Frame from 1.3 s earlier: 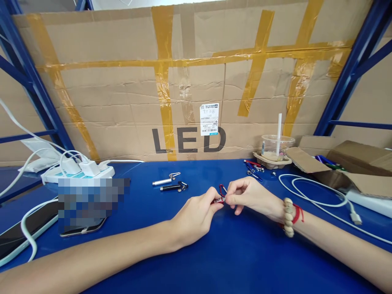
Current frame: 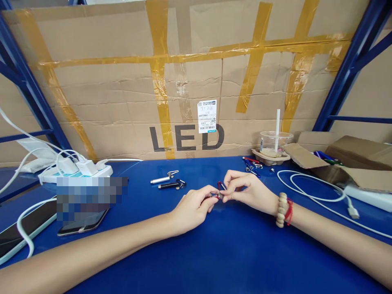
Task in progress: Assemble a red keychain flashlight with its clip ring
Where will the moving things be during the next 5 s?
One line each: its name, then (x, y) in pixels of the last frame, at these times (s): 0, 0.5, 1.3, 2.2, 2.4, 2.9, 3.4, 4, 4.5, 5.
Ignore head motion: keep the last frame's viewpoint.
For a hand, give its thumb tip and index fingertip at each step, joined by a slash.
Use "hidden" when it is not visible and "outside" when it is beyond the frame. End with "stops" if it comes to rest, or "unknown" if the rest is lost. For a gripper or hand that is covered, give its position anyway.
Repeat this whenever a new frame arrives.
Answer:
red mini flashlight: (214, 195) (215, 201) (212, 197) (213, 198) (213, 199) (214, 199) (213, 199) (210, 190) (205, 185) (210, 187)
red carabiner clip: (221, 186) (221, 186) (221, 186) (224, 186) (232, 185) (227, 182) (222, 183) (222, 182) (216, 184) (220, 183)
silver end cap with ring: (220, 196) (221, 201) (218, 197) (220, 198) (220, 199) (221, 199) (220, 198) (216, 189) (211, 183) (216, 186)
left hand: (215, 197)/(221, 201) (216, 202)/(216, 204) (213, 198)/(219, 199) (216, 199)/(221, 198) (216, 200)/(222, 199) (217, 200)/(222, 200) (215, 200)/(222, 200) (212, 191)/(219, 190) (209, 185)/(215, 185) (213, 188)/(221, 188)
right hand: (222, 197)/(224, 201) (220, 203)/(229, 207) (217, 201)/(225, 200) (225, 189)/(216, 183) (225, 188)/(218, 181) (222, 182)/(221, 182) (223, 181)/(220, 179) (223, 180)/(220, 184) (218, 186)/(210, 183) (219, 185)/(209, 178)

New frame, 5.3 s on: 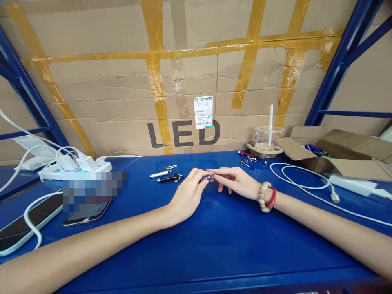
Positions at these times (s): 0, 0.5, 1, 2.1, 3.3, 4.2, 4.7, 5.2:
red mini flashlight: (204, 178) (203, 181) (204, 181) (206, 182) (204, 177) (202, 176) (209, 187) (208, 188)
red carabiner clip: (214, 174) (212, 176) (212, 180) (217, 181) (211, 171) (211, 178) (220, 193) (216, 196)
silver end cap with ring: (209, 176) (208, 179) (209, 180) (212, 181) (210, 176) (207, 174) (216, 185) (215, 187)
left hand: (207, 179)/(215, 178) (207, 181)/(214, 180) (207, 181)/(214, 180) (208, 181)/(216, 184) (207, 178)/(213, 185) (205, 176)/(210, 182) (212, 189)/(213, 192) (211, 190)/(218, 187)
right hand: (215, 177)/(204, 171) (214, 179)/(209, 181) (210, 186)/(204, 172) (212, 183)/(210, 186) (216, 174)/(206, 169) (213, 175)/(206, 166) (215, 186)/(220, 186) (214, 190)/(222, 189)

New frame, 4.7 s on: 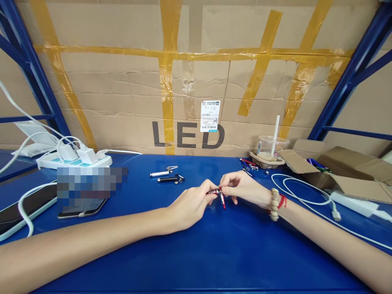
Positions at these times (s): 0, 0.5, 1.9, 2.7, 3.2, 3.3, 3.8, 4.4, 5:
red carabiner clip: (222, 199) (219, 202) (223, 204) hidden hidden hidden (233, 193) (233, 192) (231, 195)
silver end cap with ring: (219, 190) (218, 192) (217, 195) (222, 192) (224, 191) (225, 191) (230, 190) (231, 186) (226, 191)
left hand: (215, 194)/(215, 197) (214, 195)/(221, 192) (216, 196)/(216, 193) (219, 196)/(215, 186) (215, 191)/(213, 194) stops
right hand: (218, 191)/(223, 192) (217, 195)/(224, 195) (211, 178)/(207, 198) (208, 182)/(212, 206) (211, 183)/(214, 204) (215, 175)/(216, 196) (230, 165)/(213, 172) (235, 164)/(219, 167) (220, 171)/(207, 182)

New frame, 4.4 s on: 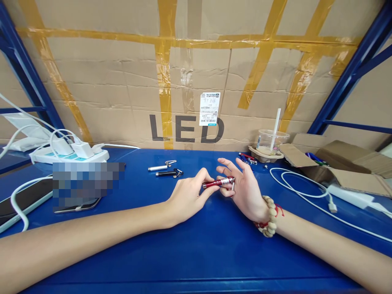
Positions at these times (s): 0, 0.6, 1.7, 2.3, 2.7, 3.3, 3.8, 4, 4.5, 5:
red mini flashlight: (216, 183) (214, 185) (213, 185) (214, 190) (213, 189) (208, 185) (207, 185) (206, 186) (210, 180) (218, 183)
silver end cap with ring: (230, 180) (225, 184) (226, 187) (226, 190) (224, 190) hidden hidden hidden hidden (230, 182)
left hand: (217, 187)/(211, 186) (215, 186)/(210, 186) (215, 187)/(217, 181) (216, 192)/(214, 191) (217, 192)/(211, 191) (216, 187)/(209, 181) (206, 170)/(210, 171) (198, 163)/(205, 167) (210, 176)/(210, 181) (215, 183)/(208, 192)
right hand: (235, 157)/(218, 160) (219, 164)/(206, 175) (217, 165)/(214, 196) (215, 170)/(214, 188) (214, 171)/(217, 190) (210, 178)/(224, 195) (208, 182)/(205, 195) (207, 183)/(203, 197) (210, 175)/(217, 191) (225, 159)/(211, 172)

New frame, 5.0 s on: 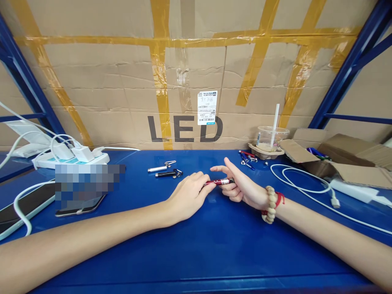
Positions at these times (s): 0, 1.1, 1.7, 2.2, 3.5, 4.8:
red mini flashlight: (217, 182) (215, 186) (215, 188) (211, 188) (204, 173) (206, 176)
red carabiner clip: (232, 180) (229, 182) (227, 183) (225, 181) (220, 182) (214, 186)
silver end cap with ring: (228, 180) (221, 183) (222, 185) (219, 183) (211, 172) hidden
left hand: (214, 182)/(207, 192) (217, 188)/(216, 194) (219, 192)/(219, 191) (217, 189)/(220, 188) (207, 174)/(213, 172) (208, 181)/(212, 182)
right hand: (222, 158)/(210, 172) (228, 160)/(215, 162) (229, 162)/(215, 160) (227, 162)/(214, 161) (215, 173)/(211, 170) (211, 174)/(204, 166)

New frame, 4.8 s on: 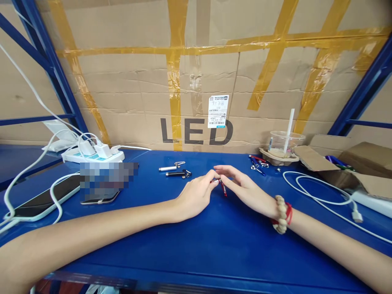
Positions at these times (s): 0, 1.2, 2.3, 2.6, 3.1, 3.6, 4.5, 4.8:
red mini flashlight: (216, 178) (225, 186) (223, 181) (224, 180) (225, 182) (225, 181) (227, 186) (223, 182)
red carabiner clip: (224, 188) (233, 189) (233, 194) (235, 194) hidden hidden hidden hidden
left hand: (218, 182)/(221, 184) (223, 213)/(231, 186) (203, 166)/(209, 166) (200, 165)/(210, 171) (200, 165)/(208, 173) (212, 173)/(213, 177) (221, 179)/(216, 186) (212, 167)/(213, 174)
right hand: (220, 176)/(214, 168) (213, 187)/(210, 184) (216, 177)/(211, 181) (217, 178)/(213, 181) (215, 183)/(212, 180) (216, 178)/(213, 182) (217, 184)/(215, 196) (218, 177)/(227, 192)

